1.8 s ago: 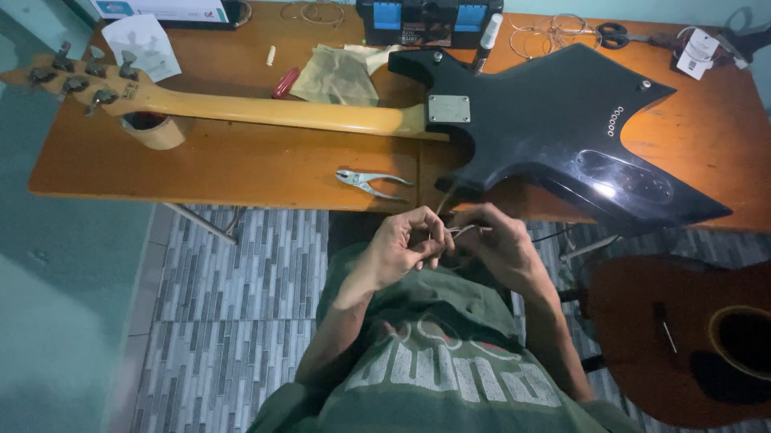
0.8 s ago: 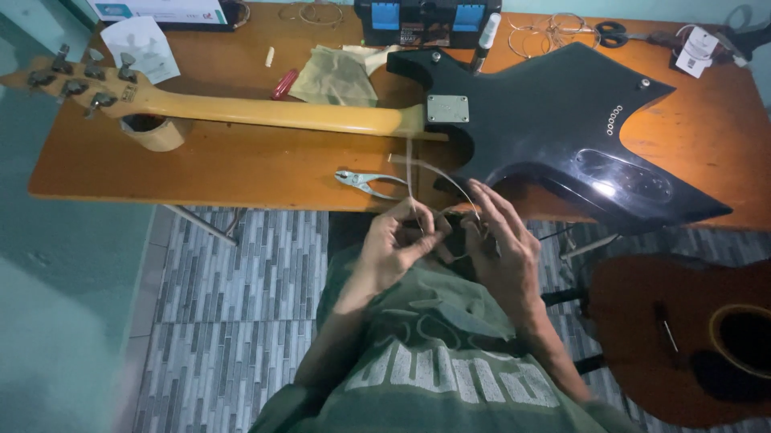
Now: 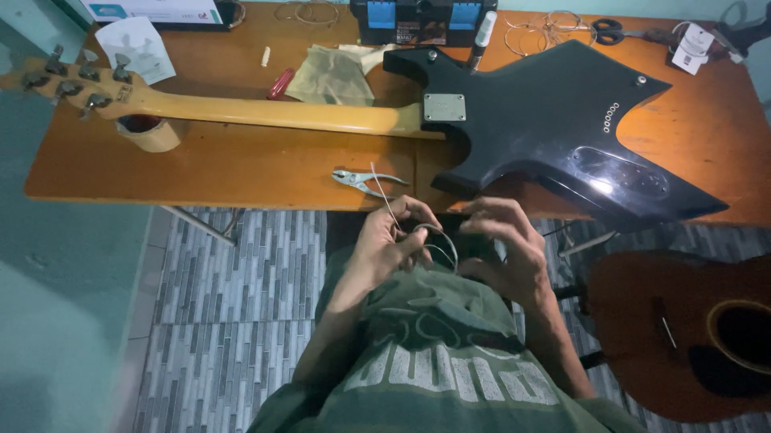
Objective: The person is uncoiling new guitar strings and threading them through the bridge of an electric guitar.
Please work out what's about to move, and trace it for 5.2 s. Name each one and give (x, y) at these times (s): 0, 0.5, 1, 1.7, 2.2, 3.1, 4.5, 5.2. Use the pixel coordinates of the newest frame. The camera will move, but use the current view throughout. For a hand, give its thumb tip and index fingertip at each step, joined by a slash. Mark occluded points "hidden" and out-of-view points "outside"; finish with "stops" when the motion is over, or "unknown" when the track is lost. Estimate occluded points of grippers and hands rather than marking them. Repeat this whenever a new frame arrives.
metal guitar string: (446, 238) (457, 219) (452, 244) (437, 213) (430, 194) (426, 236) (435, 252) (464, 244)
left hand: (425, 230)/(434, 219) (416, 216)/(427, 210) (423, 212)/(421, 176) (427, 222)/(421, 177) (408, 207)/(409, 168) (402, 214)/(405, 188) (427, 237)/(436, 221) (426, 235)/(447, 249)
right hand: (457, 263)/(463, 223) (487, 229)/(485, 230) (520, 216)/(532, 186) (453, 266)/(446, 246) (448, 245)/(444, 240) (448, 247)/(447, 263) (446, 235)/(440, 224) (533, 236)/(545, 235)

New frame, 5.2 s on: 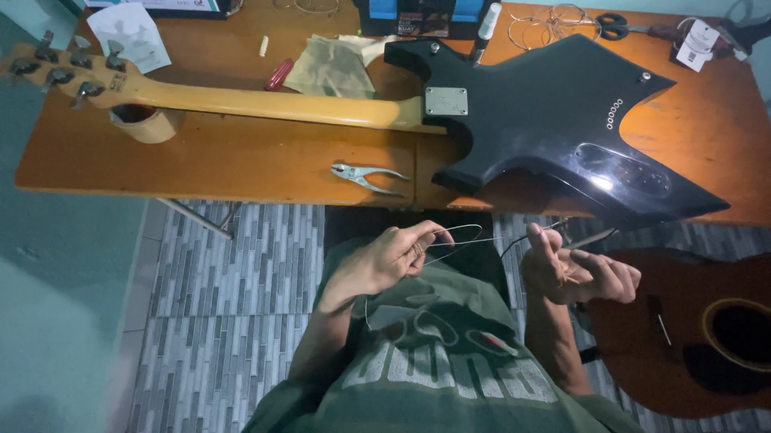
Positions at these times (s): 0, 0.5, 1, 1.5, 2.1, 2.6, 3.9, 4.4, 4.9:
metal guitar string: (465, 241) (378, 227) (335, 126) (303, 122) (277, 122) (280, 121) stops
left hand: (428, 231)/(448, 245) (307, 191)/(330, 171) (292, 198)/(308, 182) (280, 210)/(293, 190) (285, 231)/(301, 210) (308, 254)/(328, 235) (289, 236)/(303, 217) (292, 240)/(306, 224) (322, 251)/(311, 238)
right hand: (535, 233)/(547, 232) (449, 240)/(427, 245) (415, 268)/(403, 261) (411, 266)/(400, 251) (405, 257)/(399, 251) (406, 252)/(397, 248) (408, 249)/(397, 228) (400, 253)/(390, 234) (401, 249)/(393, 234)

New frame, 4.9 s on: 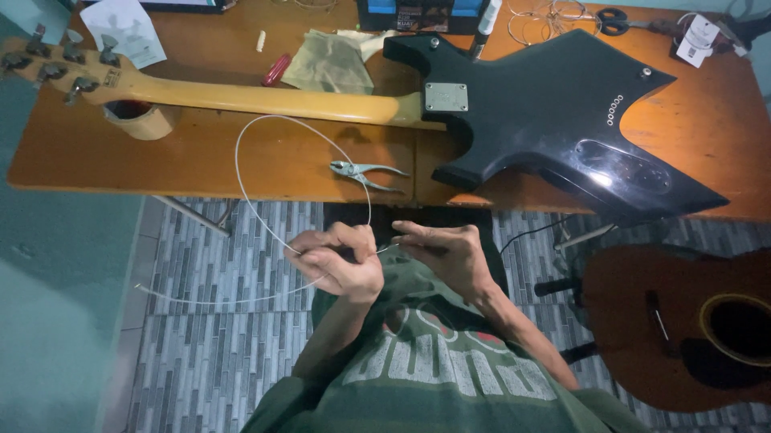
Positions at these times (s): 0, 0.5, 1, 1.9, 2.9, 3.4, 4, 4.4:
metal guitar string: (282, 117) (304, 174) (576, 87) (688, 211) (705, 143) (698, 150) (696, 150) (692, 153)
left hand: (322, 250)/(311, 237) (364, 266)/(386, 246) (441, 301)/(426, 287) (437, 236)/(442, 232) (401, 197)/(406, 203) (399, 197)/(407, 200) (401, 183)/(394, 162) (409, 95)/(389, 68)
right hand: (402, 247)/(394, 233) (404, 246)/(396, 249) (589, 313)/(590, 307) (620, 129)/(624, 132) (625, 92)/(628, 90) (634, 90)/(625, 86) (631, 80)/(640, 81) (627, 89)/(634, 94)

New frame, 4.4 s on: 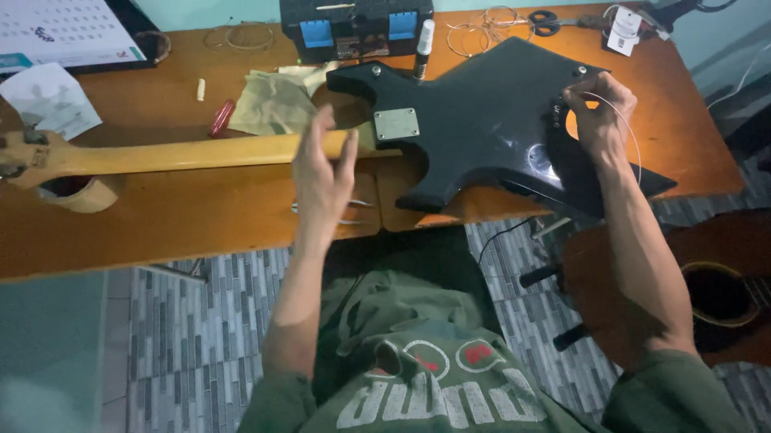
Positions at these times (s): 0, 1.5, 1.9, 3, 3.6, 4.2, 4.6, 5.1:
metal guitar string: (636, 144) (655, 138) (667, 110) (670, 113) (671, 93) (682, 89) (677, 90) (684, 105)
black electric guitar: (457, 126) (456, 123) (456, 117) (453, 115) stops
left hand: (354, 136)/(331, 109) (409, 178)/(432, 174) (422, 187)/(434, 171) (422, 180)/(427, 166) (401, 185)/(425, 156) (409, 168)/(417, 150) stops
right hand: (566, 91)/(574, 94) (565, 89)/(570, 88) (571, 72)/(572, 74) (567, 80)/(573, 76) (570, 66)/(567, 69) (563, 64)/(568, 62) (567, 65)/(569, 65) (566, 69)/(572, 69)

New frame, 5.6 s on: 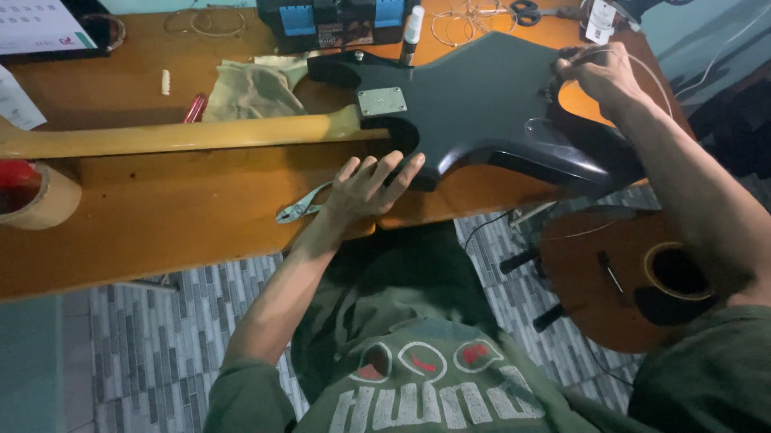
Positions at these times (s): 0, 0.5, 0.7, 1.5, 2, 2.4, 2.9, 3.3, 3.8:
metal guitar string: (666, 99) (658, 93) (656, 99) (669, 97) (663, 92) (668, 93) (662, 106) (643, 105) (647, 121)
right hand: (557, 64)/(557, 72) (556, 65)/(558, 37) (556, 65)/(558, 61) (561, 54)/(562, 64) (562, 54)/(569, 56) (565, 58)/(575, 58) (555, 74)/(559, 70) (552, 72)/(555, 71) (549, 74)/(543, 73)

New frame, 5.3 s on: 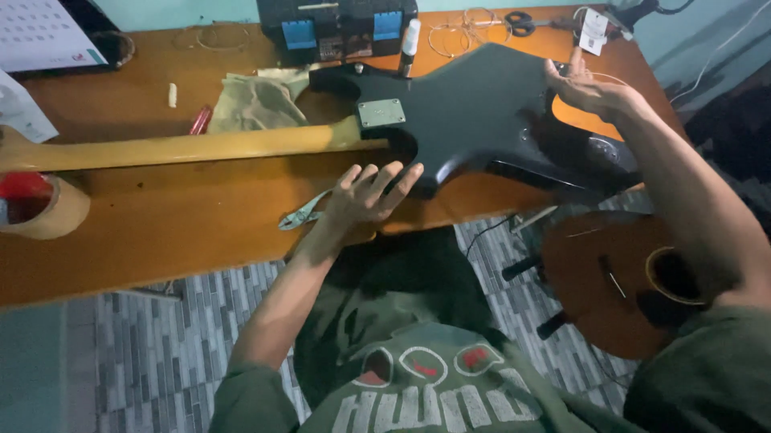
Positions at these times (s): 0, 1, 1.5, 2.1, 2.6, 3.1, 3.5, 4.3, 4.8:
metal guitar string: (622, 83) (647, 136) (647, 136) (647, 136) (647, 136) (647, 136) (561, 60) (564, 60) (559, 70)
left hand: (410, 183)/(417, 163) (397, 181)/(416, 155) (398, 180)/(415, 154) (396, 178)/(414, 149) (401, 182)/(415, 146) (402, 165)/(412, 149) stops
right hand: (546, 67)/(573, 50) (476, 173)/(487, 182) (496, 199)/(505, 205) (475, 174)/(482, 183) (443, 222)/(444, 230) (617, 106)/(635, 39) (557, 61)/(555, 48) (559, 65)/(555, 59) (558, 75)/(566, 61)

